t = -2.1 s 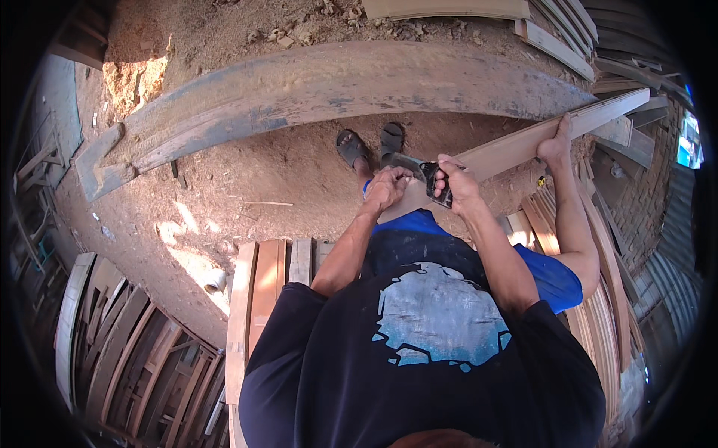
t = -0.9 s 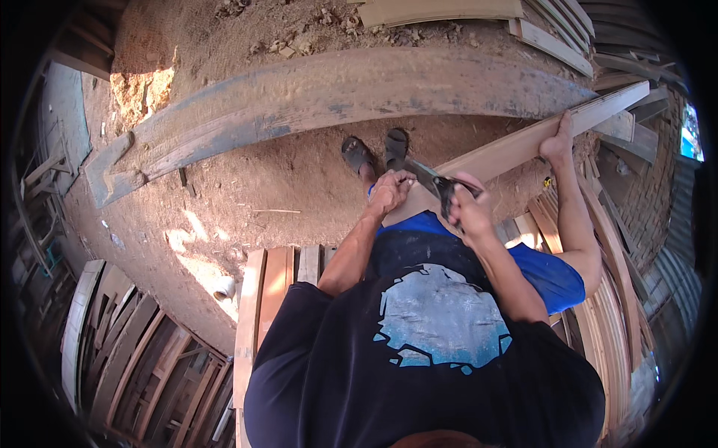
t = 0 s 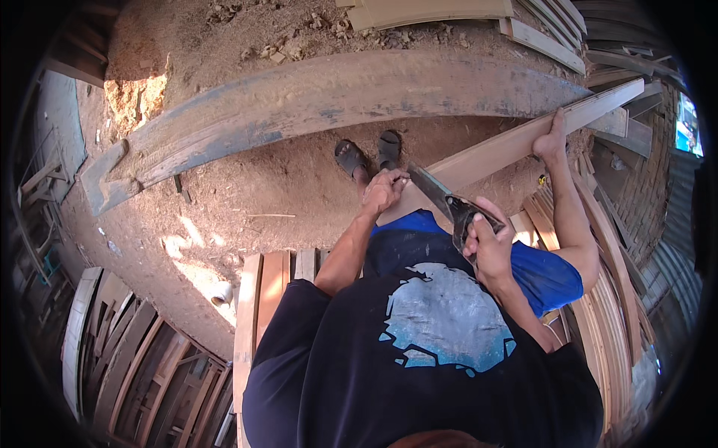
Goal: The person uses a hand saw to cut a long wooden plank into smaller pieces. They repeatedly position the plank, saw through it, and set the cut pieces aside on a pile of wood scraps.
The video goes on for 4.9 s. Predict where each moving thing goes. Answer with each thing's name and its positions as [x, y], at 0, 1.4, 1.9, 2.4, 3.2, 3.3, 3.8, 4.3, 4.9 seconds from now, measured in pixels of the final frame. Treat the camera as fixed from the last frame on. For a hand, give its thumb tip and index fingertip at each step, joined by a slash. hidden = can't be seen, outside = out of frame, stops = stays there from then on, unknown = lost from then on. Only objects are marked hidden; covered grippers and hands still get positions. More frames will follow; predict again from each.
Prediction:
hand saw with black handle: [454, 207] [462, 211] [445, 197] [433, 182] [453, 204] [427, 177] [428, 176] [539, 204] [584, 219]
long grooved wooden plank: [505, 149] [506, 147] [505, 149] [508, 150] [507, 146] [509, 151] [508, 150] [496, 149] [517, 120]
left hand: [404, 183]/[407, 177] [405, 180]/[405, 176] [406, 182]/[405, 177] [406, 180]/[404, 176] [404, 178]/[401, 176] [406, 179]/[402, 176] [407, 176]/[402, 174] [403, 190]/[390, 165] [388, 150]/[382, 124]
right hand: [469, 208]/[470, 195] [474, 211]/[474, 197] [462, 200]/[463, 188] [450, 186]/[451, 176] [461, 207]/[462, 193] [441, 189]/[444, 178] [440, 189]/[442, 175] [551, 242]/[556, 214] [583, 254]/[592, 229]

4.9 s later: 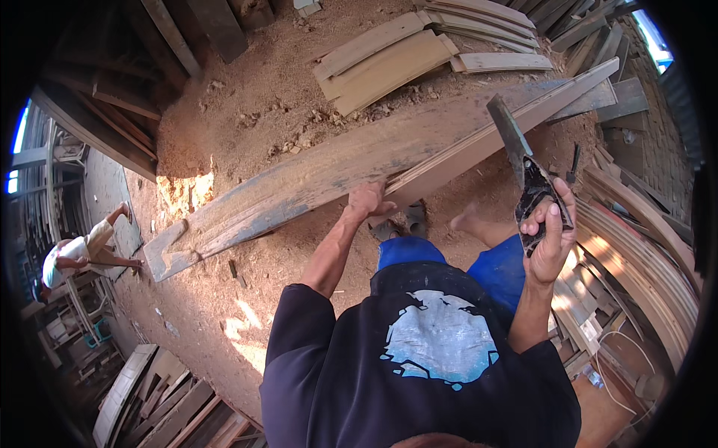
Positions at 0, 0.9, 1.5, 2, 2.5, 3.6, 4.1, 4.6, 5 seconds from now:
hand saw with black handle: [530, 174] [493, 78] [551, 117] [551, 133] [544, 113] [542, 106] stops
long grooved wooden plank: [488, 140] [467, 127] [493, 102] [500, 102] [501, 110] [490, 116] [494, 121] stops
short yellowish tenoned board: [395, 75] [395, 75] [395, 75] [395, 75] [395, 75] [395, 75] [399, 85] [404, 104] [370, 78]
left hand: [392, 205]/[383, 186] [365, 182]/[366, 167] [357, 170]/[353, 159] [357, 172]/[351, 159] [355, 180]/[346, 171] [394, 104]/[378, 76] [395, 97]/[392, 70] [396, 125]/[399, 89] [364, 101]/[356, 65]
right hand: [553, 206]/[556, 181] [507, 98]/[506, 85] [533, 115]/[541, 102] [526, 137]/[536, 125] [511, 134]/[515, 118] [503, 101]/[532, 113] stops

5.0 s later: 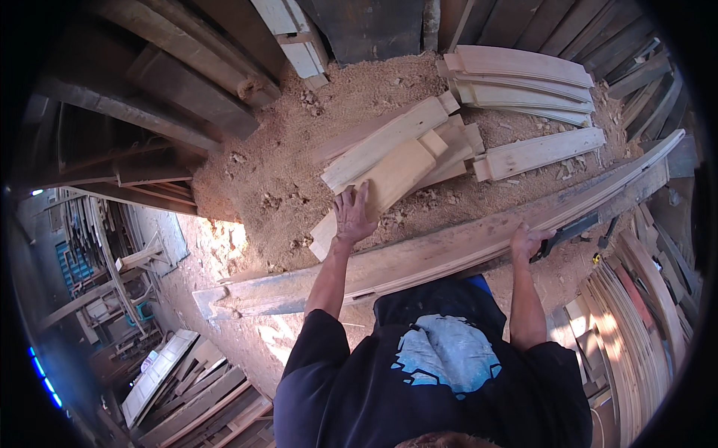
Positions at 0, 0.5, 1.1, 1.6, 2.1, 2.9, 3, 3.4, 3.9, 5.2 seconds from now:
short yellowish tenoned board: [381, 188] [292, 187] [291, 194] stops
short tan tenoned board: [451, 143] [451, 143] [410, 172] [421, 195] [441, 181] stops
short pale tenoned board: [387, 138] [387, 138] [387, 138] [387, 138] [392, 139] [435, 202] [433, 202] [437, 209] stops
left hand: [374, 218]/[364, 180] [309, 203]/[275, 186] [405, 204]/[395, 167] [409, 226]/[411, 185] [390, 174]/[374, 138] [420, 219]/[422, 188] [422, 215]/[421, 183] [403, 161]/[388, 135] [407, 157]/[391, 138] [346, 190]/[349, 186]

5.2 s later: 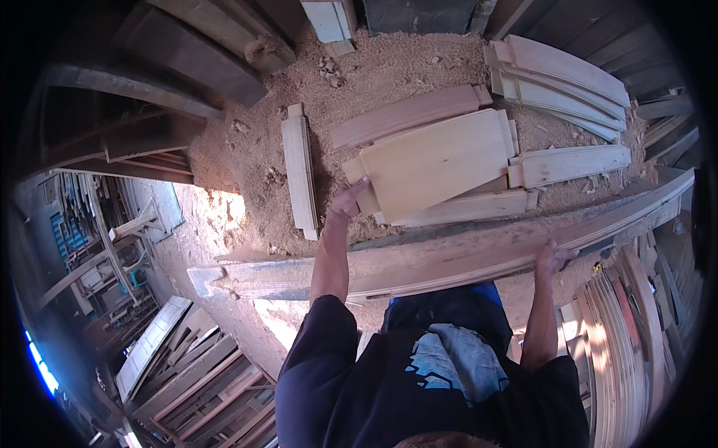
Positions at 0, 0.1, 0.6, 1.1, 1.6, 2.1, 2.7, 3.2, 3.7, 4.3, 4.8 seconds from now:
short pale tenoned board: [463, 208] [463, 208] [463, 208] [463, 208] [463, 208] [458, 209] [460, 212] [461, 209] [459, 205] [437, 177] [445, 181]
wide pale tenoned panel: [433, 165] [427, 175] [366, 204] [289, 168] [302, 159] stops
left hand: [363, 175]/[366, 170] [375, 191]/[377, 182] [320, 247]/[322, 229] [279, 220]/[280, 209] [312, 215]/[295, 212] [421, 217]/[422, 193] [416, 222]/[419, 205] [412, 212]/[417, 198] [414, 214]/[427, 197] [385, 208]/[393, 184] [413, 221]/[413, 187]

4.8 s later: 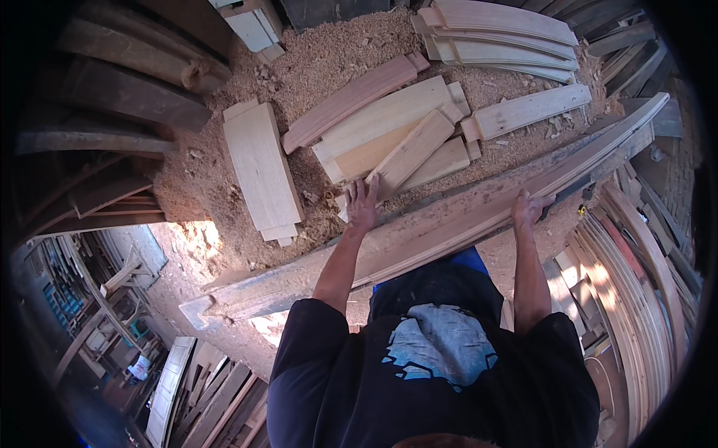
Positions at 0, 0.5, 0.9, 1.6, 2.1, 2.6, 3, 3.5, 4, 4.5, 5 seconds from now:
long grooved wooden plank: [505, 205] [505, 204] [502, 200] [499, 195] [500, 197] [502, 200] [502, 202] [501, 201] [502, 201] [505, 195] [494, 182]
short pale tenoned board: [404, 160] [401, 162] [391, 165] [280, 172] [270, 162] [269, 173] stops
left hand: [382, 207]/[374, 174] [397, 193]/[376, 157] [389, 200]/[367, 164] [301, 193]/[266, 181] [294, 193]/[270, 179] [333, 162]/[313, 137] [382, 196]/[370, 166] [380, 195]/[371, 170] [382, 196]/[372, 170] [466, 236]/[468, 206] [450, 234]/[454, 209]

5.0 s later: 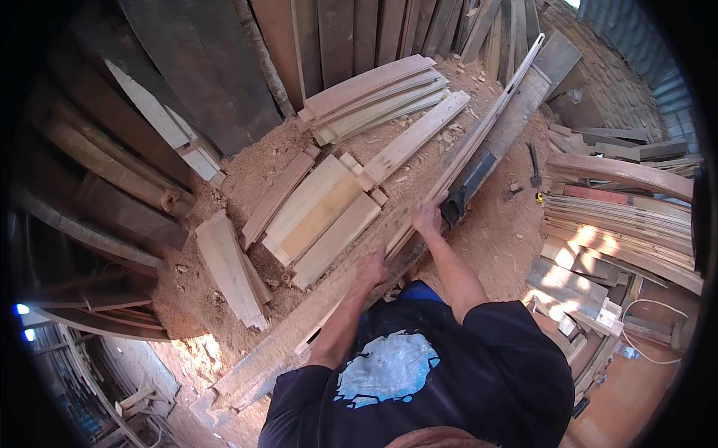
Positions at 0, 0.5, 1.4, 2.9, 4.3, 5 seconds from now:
long grooved wooden plank: [415, 215] [405, 218] [370, 229] [387, 122] stops
left hand: [385, 269]/[381, 248] [372, 278]/[368, 258] [332, 260]/[326, 242] [316, 265]/[302, 247] [411, 280]/[407, 273] [501, 205]/[498, 206]
right hand: [416, 202]/[449, 194] [406, 219]/[437, 204] [386, 206]/[382, 209] [439, 276]/[437, 278] [507, 292]/[502, 294] [598, 277]/[600, 285]

